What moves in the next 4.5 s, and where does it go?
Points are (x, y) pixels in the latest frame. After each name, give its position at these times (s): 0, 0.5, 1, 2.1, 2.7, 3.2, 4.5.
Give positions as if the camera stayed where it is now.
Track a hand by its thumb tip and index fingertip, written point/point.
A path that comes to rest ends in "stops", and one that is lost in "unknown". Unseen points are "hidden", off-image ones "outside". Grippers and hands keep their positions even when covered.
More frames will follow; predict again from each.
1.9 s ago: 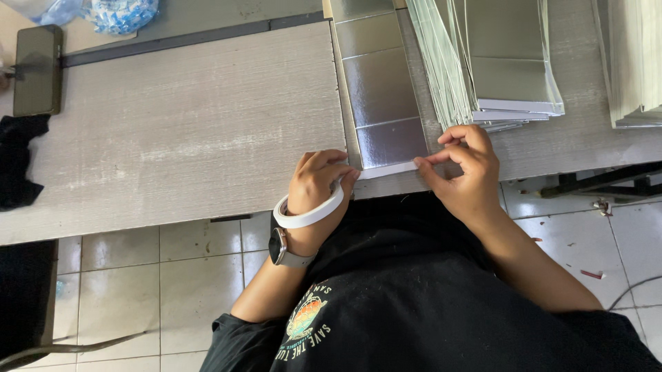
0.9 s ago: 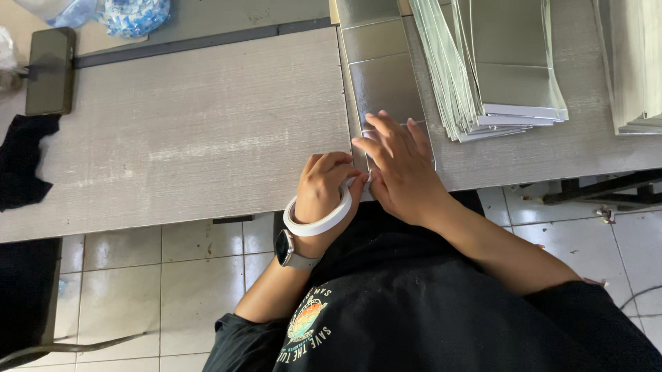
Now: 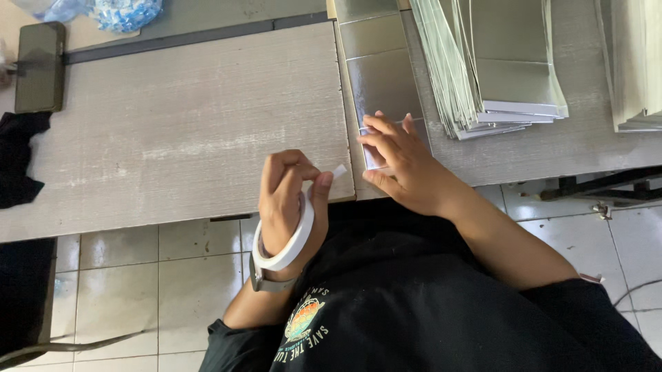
white tape roll: (283, 232) (300, 224) (301, 223) (327, 212) (302, 199) (303, 202) (308, 214)
silver creased cardboard sheet: (378, 63) (380, 62) (442, 42) (501, 12) stops
left hand: (327, 171)/(320, 182) (350, 171)/(340, 182) (347, 173)/(342, 179) (391, 208)/(384, 178) (355, 174)/(346, 173) (355, 172)/(346, 176) (357, 174)/(348, 181)
right hand: (365, 175)/(358, 143) (388, 187)/(385, 142) (514, 96)/(517, 90) (411, 189)/(415, 191) (423, 159)/(437, 164) (423, 156)/(436, 163) (374, 168)/(354, 125)

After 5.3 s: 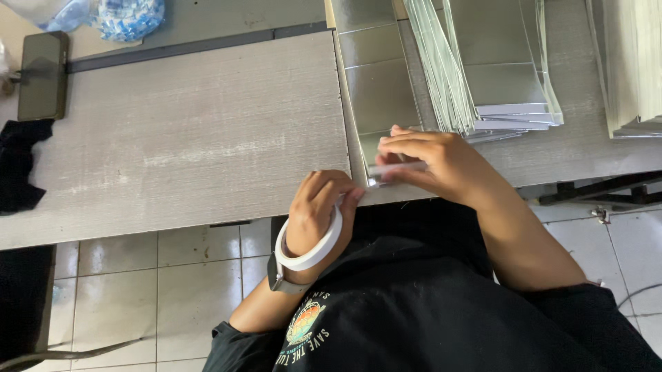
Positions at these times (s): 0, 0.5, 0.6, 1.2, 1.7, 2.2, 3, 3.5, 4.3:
white tape roll: (308, 239) (317, 234) (317, 233) (327, 230) (313, 208) (314, 209) (316, 209) (318, 210) (299, 242)
silver creased cardboard sheet: (378, 70) (564, 23) (537, 5) (504, 22) stops
left hand: (362, 186)/(354, 192) (367, 190)/(364, 195) (369, 190)/(365, 194) (391, 200)/(383, 187) (377, 195)/(363, 163) (364, 176)/(358, 178) (363, 177)/(357, 181) (364, 177)/(356, 181) (343, 186)/(341, 191)
right hand: (382, 182)/(382, 161) (598, 97)/(613, 101) (565, 91)/(559, 93) (400, 187)/(405, 175) (428, 165)/(438, 170) (420, 165)/(433, 172) (421, 163)/(451, 175) (385, 170)/(367, 133) (378, 171)/(361, 129)

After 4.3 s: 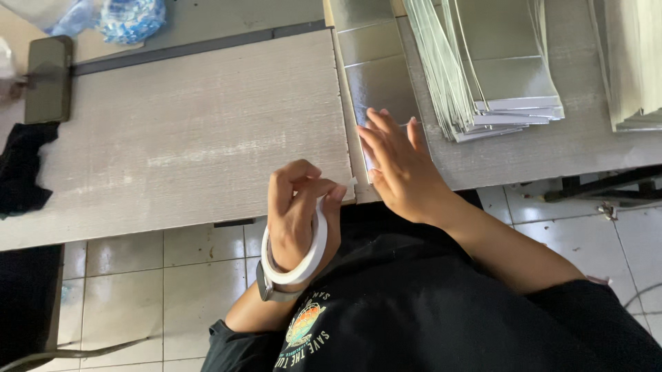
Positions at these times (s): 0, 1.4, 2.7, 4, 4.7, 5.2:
white tape roll: (295, 243) (321, 230) (313, 211) (316, 212) (321, 226) (302, 244)
left hand: (339, 186)/(336, 191) (381, 198)/(370, 185) (360, 178)/(352, 182) (360, 177)/(353, 182) (362, 184)/(355, 189) (359, 192)/(351, 198)
right hand: (376, 170)/(357, 129) (508, 128)/(487, 110) (419, 163)/(432, 170) (403, 169)/(402, 135) (372, 176)/(342, 137) (365, 201)/(359, 147)

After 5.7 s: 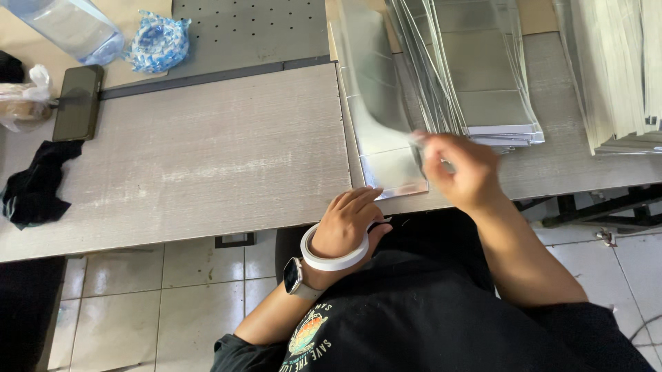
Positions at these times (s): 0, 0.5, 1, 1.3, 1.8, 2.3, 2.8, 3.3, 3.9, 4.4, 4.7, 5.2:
white tape roll: (334, 246) (334, 244) (344, 246) (340, 234) (315, 221) (319, 222) (320, 225) (320, 224) (293, 253) (332, 247) (337, 244) (336, 241)
silver creased cardboard sheet: (378, 77) (497, 46) (472, 50) (472, 50) (472, 50) (472, 50) (472, 50) (472, 50) (472, 50) (472, 50) hidden hidden
silver creased cardboard sheet: hidden (376, 100) (376, 100) (376, 100) (376, 100) (376, 100) (376, 100) (376, 100) (376, 100) (376, 99) (456, 59) (472, 46)
left hand: (391, 224)/(378, 220) (390, 226)/(377, 220) (409, 230)/(403, 216) (396, 232)/(393, 199) (366, 194)/(358, 194) (365, 192)/(358, 197) (364, 193)/(356, 198) (365, 194)/(355, 199) (339, 199)/(334, 206) (390, 224)/(378, 225) (387, 223)/(378, 223) (390, 224)/(380, 219)
right hand: (422, 150)/(421, 153) (529, 103)/(527, 109) (411, 221)/(415, 207) (408, 215)/(415, 212) (416, 179)/(430, 184) (415, 181)/(427, 186) (419, 181)/(449, 193) (376, 192)/(357, 158) (377, 193)/(351, 156) (387, 190)/(385, 178) (520, 116)/(529, 108) (491, 124)/(481, 130)

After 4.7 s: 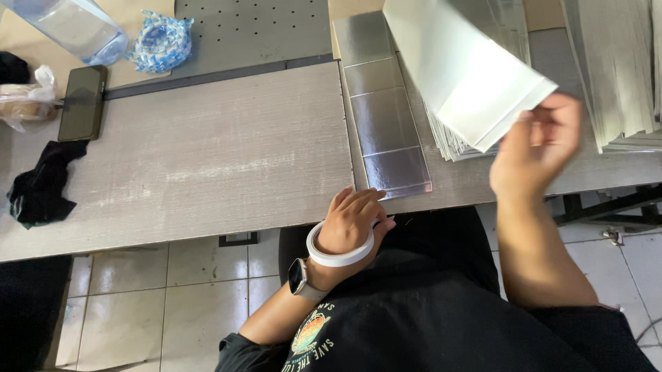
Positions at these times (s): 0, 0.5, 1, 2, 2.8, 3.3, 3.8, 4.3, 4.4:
white tape roll: (340, 243) (340, 240) (342, 234) (314, 220) (316, 223) (318, 224) (285, 260) (337, 247) (340, 245)
silver creased cardboard sheet: (460, 57) (477, 43) stops
left hand: (391, 222)/(382, 222) (394, 223)/(383, 218) (405, 222)/(392, 205) (361, 193)/(355, 195) (359, 193)/(353, 197) (360, 193)/(353, 197) (331, 201)/(327, 208) (394, 225)/(383, 226) (395, 223)/(383, 222)
right hand: (526, 115)/(534, 107) (496, 123)/(485, 129) (404, 205)/(409, 203) (421, 182)/(433, 189) (419, 183)/(442, 190) (377, 191)/(357, 157) (379, 194)/(354, 156) (386, 192)/(383, 176) (406, 172)/(395, 151)

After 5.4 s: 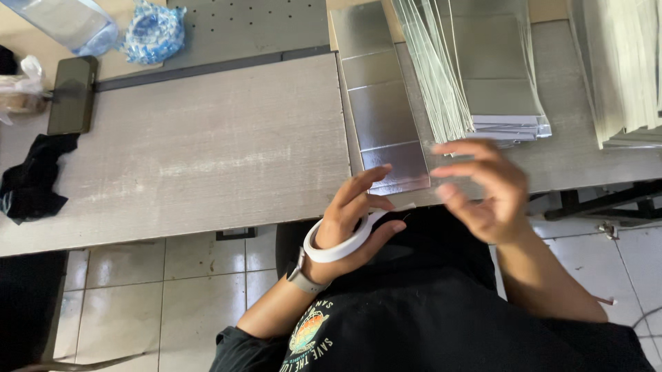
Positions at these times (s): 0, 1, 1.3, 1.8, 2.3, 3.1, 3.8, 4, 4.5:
white tape roll: (337, 239) (320, 219) (320, 219) (322, 220) (324, 221) (300, 245) (337, 237) stops
silver creased cardboard sheet: (378, 94) (378, 94) (378, 94) (378, 94) (378, 94) (378, 94) (440, 74) (543, 38) (480, 36)
left hand: (404, 224)/(390, 210) (368, 190)/(362, 193) (366, 189)/(358, 195) (365, 190)/(357, 195) (367, 192)/(359, 195) (339, 190)/(336, 195) (388, 212)/(380, 204) (388, 214)/(381, 193) (398, 215)/(386, 202)
right hand: (436, 186)/(433, 174) (417, 178)/(430, 184) (418, 179)/(429, 184) (420, 181)/(431, 186) (403, 181)/(411, 161) (375, 191)/(354, 149) (519, 122)/(504, 139) (642, 114)/(656, 103) (484, 144)/(474, 139)

